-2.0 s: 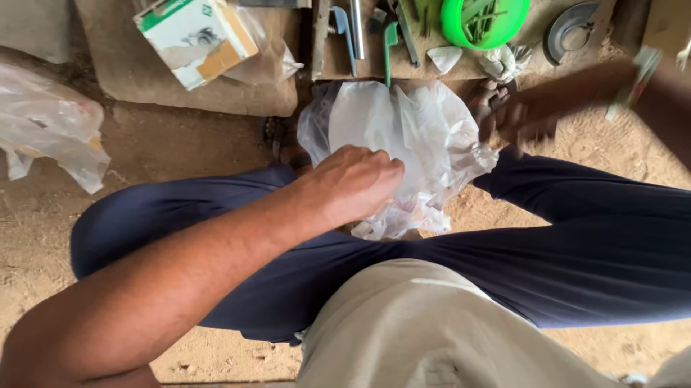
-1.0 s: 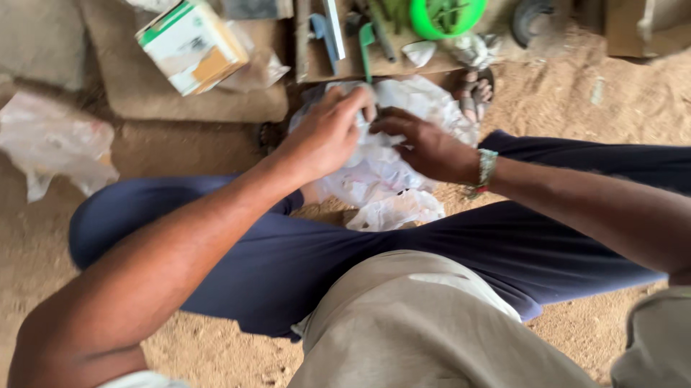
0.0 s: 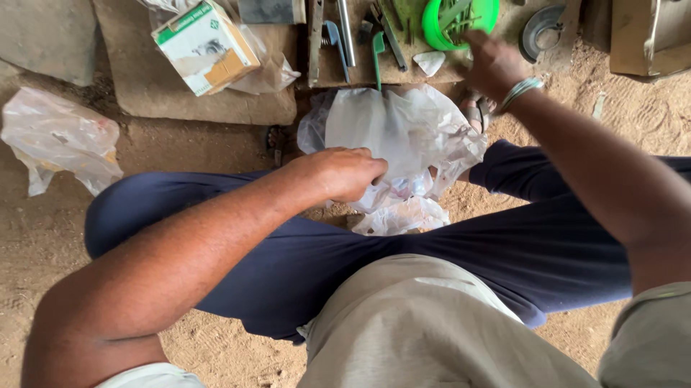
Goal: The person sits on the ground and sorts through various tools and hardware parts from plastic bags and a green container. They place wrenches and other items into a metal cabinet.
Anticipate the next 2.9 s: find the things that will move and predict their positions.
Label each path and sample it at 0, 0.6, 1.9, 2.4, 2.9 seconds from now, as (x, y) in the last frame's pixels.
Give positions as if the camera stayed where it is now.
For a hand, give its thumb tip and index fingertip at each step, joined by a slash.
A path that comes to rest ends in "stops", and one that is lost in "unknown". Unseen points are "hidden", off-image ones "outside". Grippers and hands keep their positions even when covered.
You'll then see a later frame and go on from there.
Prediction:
white plastic bag: (391, 140) (386, 141) (379, 150) stops
green-handled pliers: (378, 52) (378, 52) (337, 23) (292, 28) (307, 8)
long rusty metal tool: (314, 41) (314, 41) hidden (314, 26) (343, 4)
flat steel blade: (456, 13) outside outside stops
left hand: (355, 182)/(372, 179) (357, 178)/(374, 169) (337, 6)/outside outside outside
right hand: (452, 62)/(457, 37) (442, 41)/(439, 36) (338, 9)/outside (310, 69)/(328, 63) (351, 51)/(350, 53)

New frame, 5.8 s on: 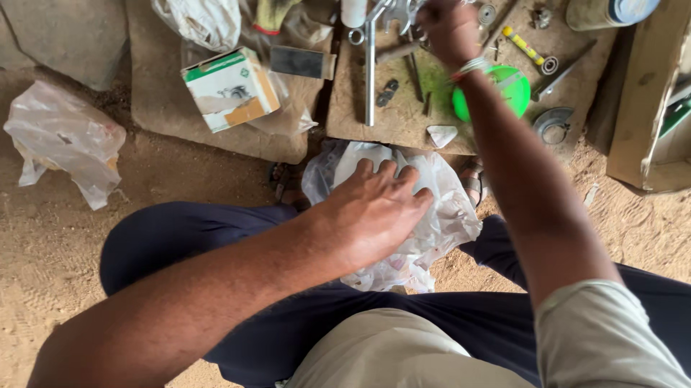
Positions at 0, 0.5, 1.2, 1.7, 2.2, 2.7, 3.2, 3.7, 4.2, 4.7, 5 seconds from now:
adjustable wrench: hidden hidden hidden hidden (458, 19) (321, 42) (336, 39) (321, 20) (306, 19) (306, 21) (325, 27)
large open-ended spanner: hidden hidden hidden hidden hidden hidden hidden (326, 27) (304, 18) (312, 27) (336, 41)
bunch of steel spanners: (402, 15) (402, 15) (402, 15) (402, 15) (402, 15) (402, 15) (402, 15) (402, 15) (402, 15) (408, 17) (418, 19)
left hand: (398, 222)/(418, 192) (349, 217)/(354, 182) (354, 192)/(362, 156) (362, 185)/(376, 144) (407, 70)/(375, 32) outside/(348, 23) outside/(363, 13) outside outside outside outside
right hand: (428, 5)/(427, 9) (373, 76)/(389, 54) outside outside outside outside outside (402, 53)/(397, 65) outside unknown

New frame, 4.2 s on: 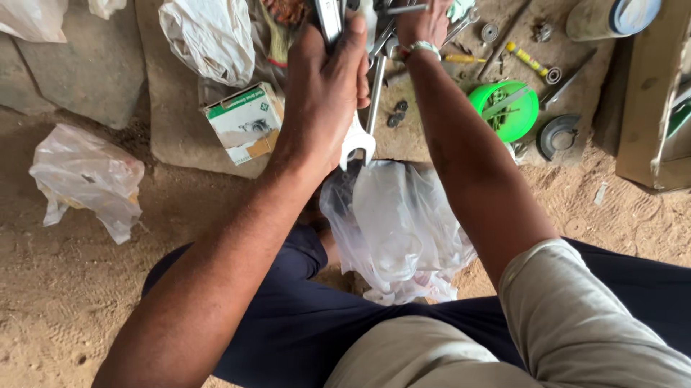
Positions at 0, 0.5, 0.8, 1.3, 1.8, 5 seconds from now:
adjustable wrench: (343, 70) (343, 72) (355, 71) (385, 94) (366, 82) (344, 76)
large open-ended spanner: (341, 70) (349, 77) (366, 82) (387, 95) (377, 84) (351, 82)
bunch of steel spanners: (387, 34) (417, 64) (476, 120) (482, 156) (446, 91) (360, 67)
left hand: (359, 19)/(362, 44) (365, 17)/(366, 39) (397, 34)/(380, 42) (382, 60)/(407, 56) (354, 61)/(377, 46) (361, 15)/(358, 11)

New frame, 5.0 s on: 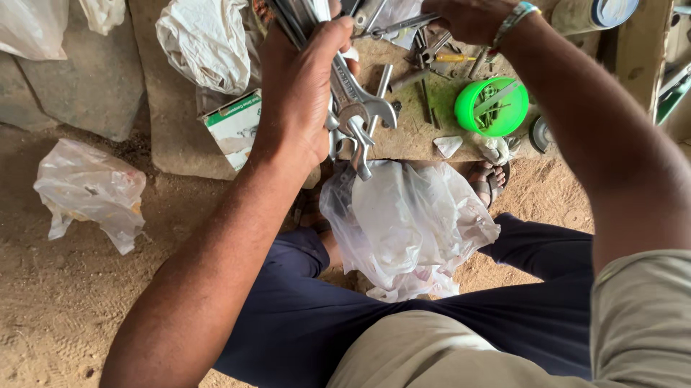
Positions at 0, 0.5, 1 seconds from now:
adjustable wrench: (329, 81) (320, 80) (314, 80)
large open-ended spanner: (337, 86) (328, 91) (322, 88)
bunch of steel spanners: (337, 70) (326, 69) (320, 66)
thin dark metal tool: (408, 24) (422, 43) hidden
left hand: (342, 23)/(339, 20) (329, 17)/(335, 27) (315, 3)/(317, 19)
right hand: (431, 20)/(435, 16) (450, 35)/(442, 33) outside

